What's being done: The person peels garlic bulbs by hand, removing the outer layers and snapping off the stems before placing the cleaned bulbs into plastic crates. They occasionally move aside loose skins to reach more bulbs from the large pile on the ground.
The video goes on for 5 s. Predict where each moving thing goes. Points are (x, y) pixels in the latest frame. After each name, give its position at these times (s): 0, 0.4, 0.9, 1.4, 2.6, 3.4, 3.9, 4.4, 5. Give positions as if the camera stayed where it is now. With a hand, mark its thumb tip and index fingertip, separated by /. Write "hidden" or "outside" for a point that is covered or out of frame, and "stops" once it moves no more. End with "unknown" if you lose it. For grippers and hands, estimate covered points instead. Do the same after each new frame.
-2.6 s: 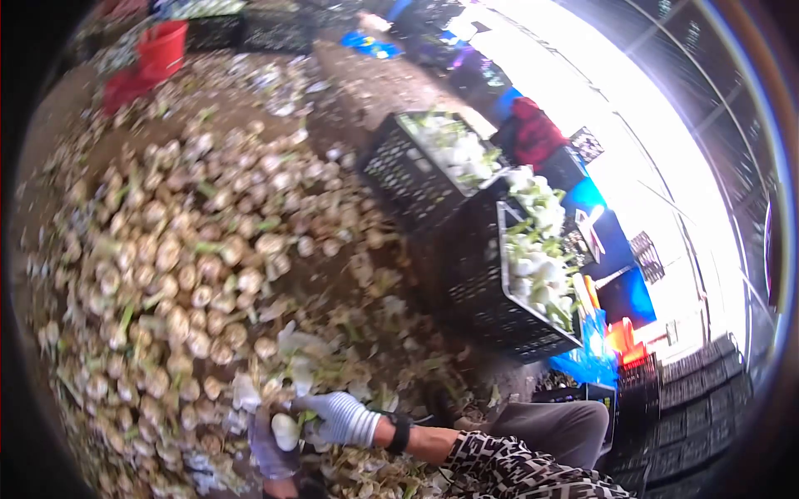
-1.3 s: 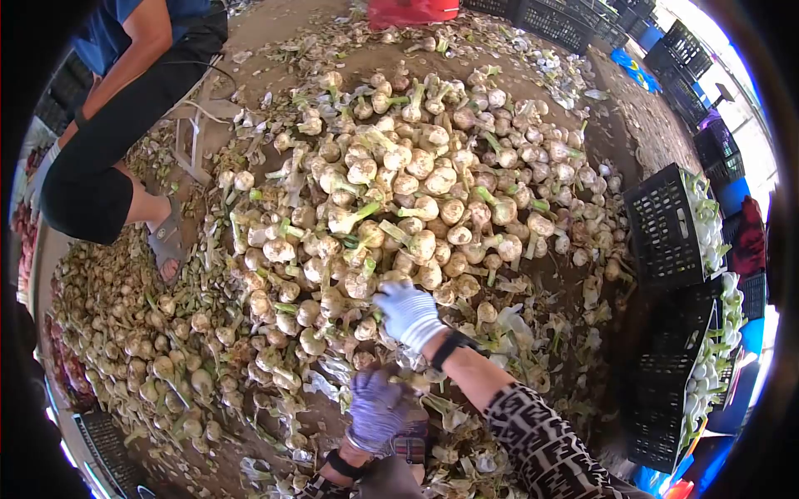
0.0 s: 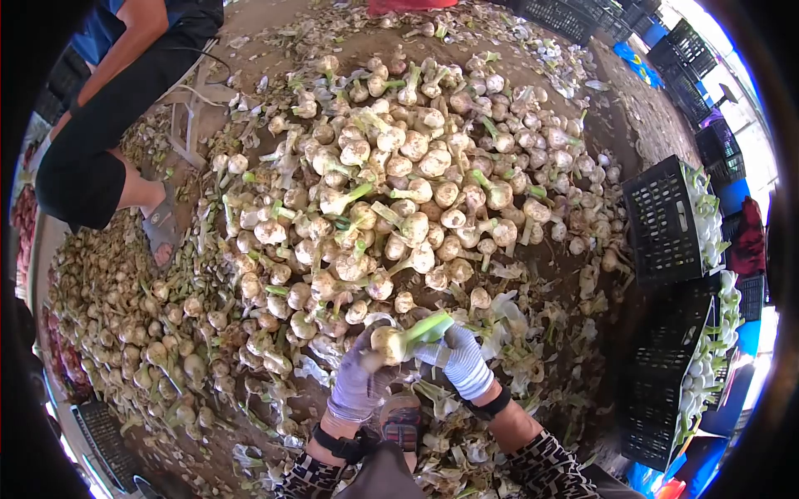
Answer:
garlic bulb with long green stem: (388, 344) (396, 367) (389, 355) (414, 368) (435, 348) (367, 384) (380, 402) (383, 397) (387, 400)
large garlic bulb with green stem: hidden hidden hidden (343, 303) (343, 303) (365, 339) (384, 360) stops
left hand: (392, 356)/(390, 331) (373, 350)/(400, 350) (366, 353)/(402, 342) (390, 358)/(373, 336) (353, 351)/(346, 339) (381, 364)/(339, 326) (396, 380)/(379, 342) (380, 377)/(388, 340) (383, 374)/(389, 345)
right hand: (419, 347)/(413, 334) (414, 351)/(405, 324) (420, 360)/(430, 314) (434, 355)/(425, 346) (453, 341)/(435, 339) (380, 316)/(383, 320) (404, 341)/(405, 338) (419, 355)/(416, 344) (427, 362)/(434, 319)

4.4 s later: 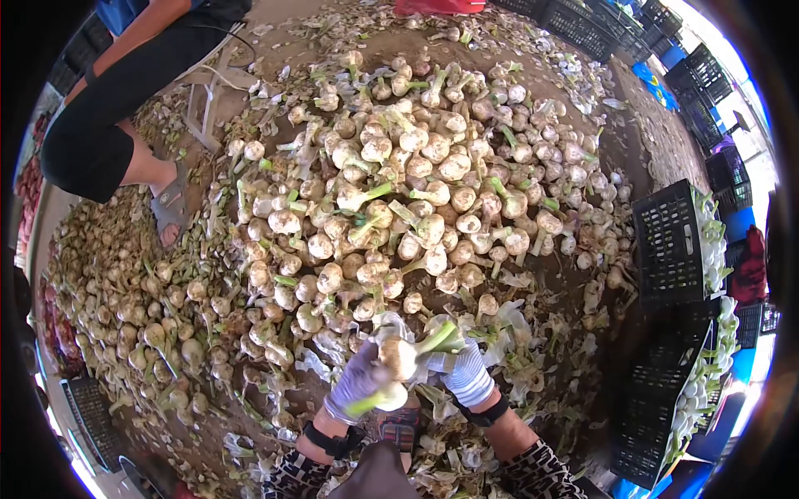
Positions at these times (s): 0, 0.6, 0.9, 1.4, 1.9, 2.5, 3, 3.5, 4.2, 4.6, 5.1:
garlic bulb with long green stem: (391, 395) (393, 400) (403, 401) (410, 430) (440, 407) (483, 425) (477, 422) (494, 434) (490, 416) (471, 424) (489, 430)
large garlic bulb with green stem: (396, 358) (399, 357) (405, 356) (434, 396) (492, 405) (523, 433) (543, 424) (541, 414) (533, 393) (538, 398) (563, 378)
left hand: (390, 375)/(399, 339) (392, 373)/(398, 344) (406, 380)/(405, 346) (413, 412)/(441, 380) (458, 381)/(465, 369) (503, 411)/(510, 406) (507, 410)/(512, 395) (512, 431)/(522, 419) (521, 402)/(516, 388) (492, 412)/(489, 410) (521, 410)/(516, 384)
right hand: (428, 356)/(426, 345) (436, 364)/(445, 322) (427, 371)/(433, 348) (446, 349)/(446, 327) (521, 394)/(507, 382) (553, 416)/(535, 408) (566, 415)/(553, 405) (553, 405)/(542, 401) (531, 416)/(536, 399) (537, 417)/(547, 404) (582, 385)/(560, 374)

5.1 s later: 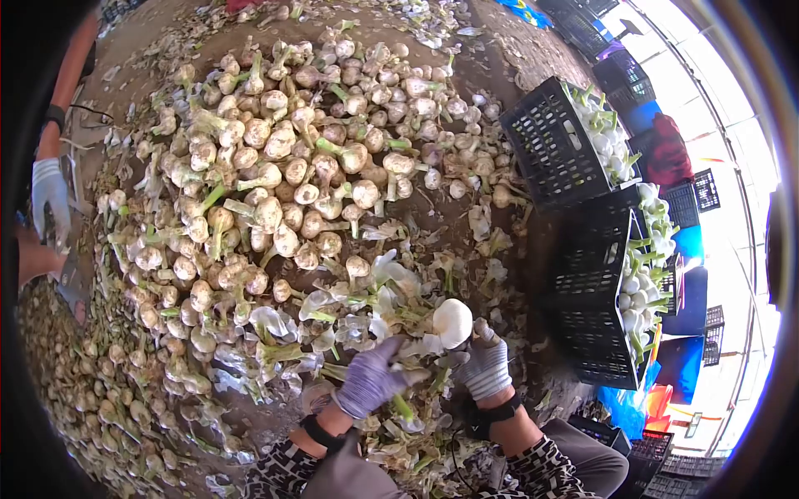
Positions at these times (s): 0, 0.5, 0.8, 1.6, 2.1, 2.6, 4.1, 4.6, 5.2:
garlic bulb with long green stem: (393, 397) (372, 357) (389, 371) hidden hidden hidden hidden hidden hidden
large garlic bulb with green stem: (452, 322) (451, 363) (414, 373) hidden hidden hidden hidden hidden hidden
small garlic bulb with pale stem: (357, 266) (357, 266) (357, 266) (357, 266) (357, 266) (357, 266) (318, 347) stops
bunch of loose garlic skins: hidden hidden hidden (399, 416) (271, 359) (418, 424) hidden hidden hidden
left hand: (418, 367)/(405, 341) (363, 320)/(366, 319) (398, 358)/(400, 338) (380, 411)/(381, 399) (274, 391)/(264, 376) (279, 360)/(270, 335) (305, 346)/(305, 328) (327, 359)/(306, 330) (295, 346)/(308, 330)
right hand: (481, 321)/(452, 316) (481, 352)/(460, 338) (418, 394)/(405, 361) (613, 297)/(621, 281) (302, 359)/(284, 342) (428, 396)/(424, 387) (336, 343)/(326, 309) (333, 342)/(325, 323) (326, 347)/(323, 322)

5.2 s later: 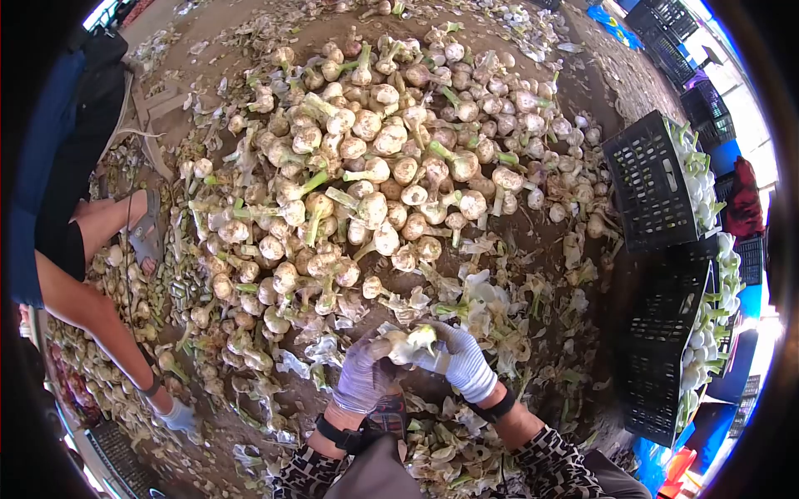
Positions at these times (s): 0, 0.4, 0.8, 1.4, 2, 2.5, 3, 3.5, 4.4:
small garlic bulb with pale stem: (398, 348) (391, 363) (391, 373) (387, 377) (398, 337) (419, 350) (415, 342) (417, 338) (370, 387)
left hand: (386, 350)/(399, 334) (383, 355)/(396, 348) (378, 358)/(400, 366) (376, 369)/(392, 359) (395, 351)/(388, 321) (378, 359)/(379, 343) (383, 368)/(373, 361) (325, 340)/(341, 342) (389, 359)/(375, 327)
right hand: (414, 354)/(416, 328) (417, 357)/(410, 336) (416, 355)/(409, 342) (420, 393)/(406, 384) (415, 353)/(414, 329) (426, 336)/(418, 331) (437, 330)/(431, 325) (429, 332)/(419, 325) (409, 351)/(407, 320)

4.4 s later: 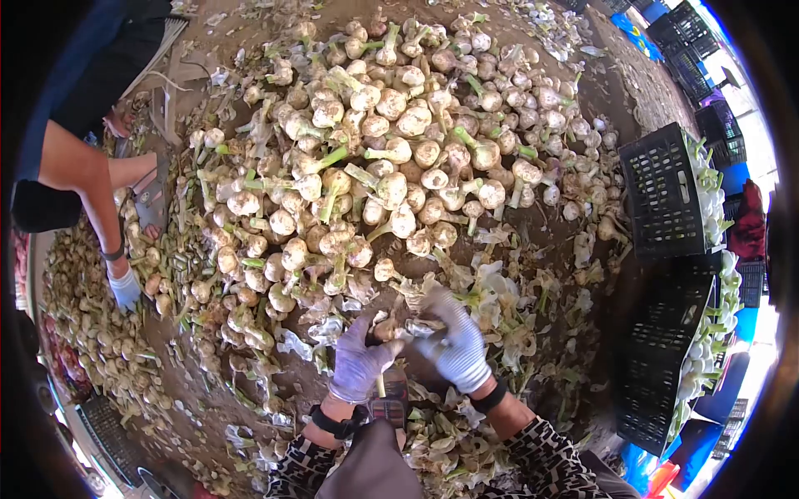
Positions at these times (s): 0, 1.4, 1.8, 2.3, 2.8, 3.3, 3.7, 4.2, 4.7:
small garlic bulb with pale stem: (378, 373) hidden (382, 368) (389, 368) (388, 371) (385, 380) (385, 391) (382, 368) (396, 371)
small purplish garlic bulb: (388, 332) (400, 339) (396, 336) (386, 334) (400, 337) (398, 347) (409, 358) (419, 348) (452, 314)
left hand: (401, 345)/(388, 310) (417, 359)/(394, 322) (393, 353)/(398, 331) (414, 361)/(391, 307) (395, 353)/(395, 323) (380, 349)/(410, 346) (390, 369)/(410, 339) (392, 345)/(390, 305) (410, 371)/(411, 351)
right hand: (422, 337)/(423, 305) (423, 344)/(416, 323) (422, 340)/(419, 317) (427, 338)/(422, 323) (422, 344)/(421, 334) (433, 347)/(432, 339) (451, 312)/(449, 280) (435, 350)/(431, 335) (472, 310)/(470, 300)

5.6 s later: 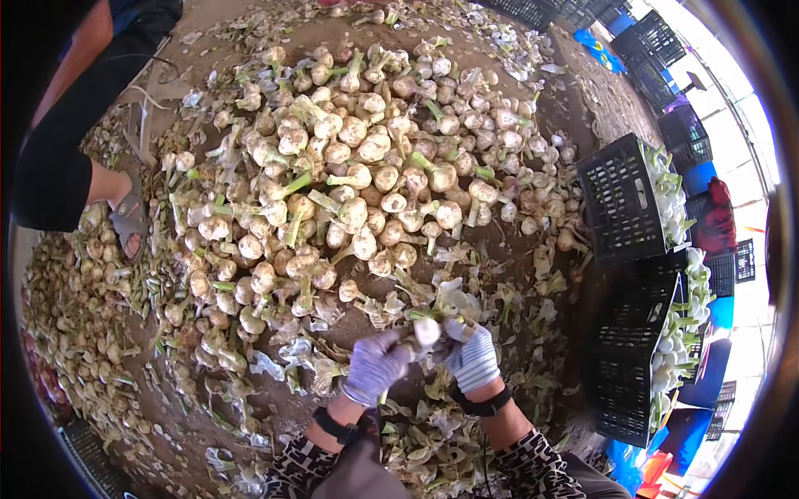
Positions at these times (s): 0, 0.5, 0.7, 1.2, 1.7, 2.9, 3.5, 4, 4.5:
small garlic bulb with pale stem: (386, 388) (420, 373) (590, 270) hidden hidden hidden hidden hidden hidden
small purplish garlic bulb: (426, 332) (401, 343) (601, 242) hidden hidden hidden hidden hidden hidden
garlic bulb with thick green stem: hidden hidden hidden hidden (422, 267) (365, 346) (359, 337) (360, 345) (402, 336)
left hand: (409, 346)/(410, 342) (402, 346)/(396, 326) (401, 355)/(402, 338) (422, 418)/(432, 408) (404, 309)/(396, 287) (363, 355)/(363, 306) (350, 328)/(364, 322) (339, 326)/(370, 340) (344, 341)/(332, 328)
right hand: (455, 317)/(445, 312) (430, 356)/(425, 344) (615, 265)/(617, 251) (533, 230)/(531, 212) (431, 285)/(416, 247) (396, 343)/(393, 327) (381, 356)/(378, 329) (397, 347)/(403, 305) (412, 330)/(407, 323)

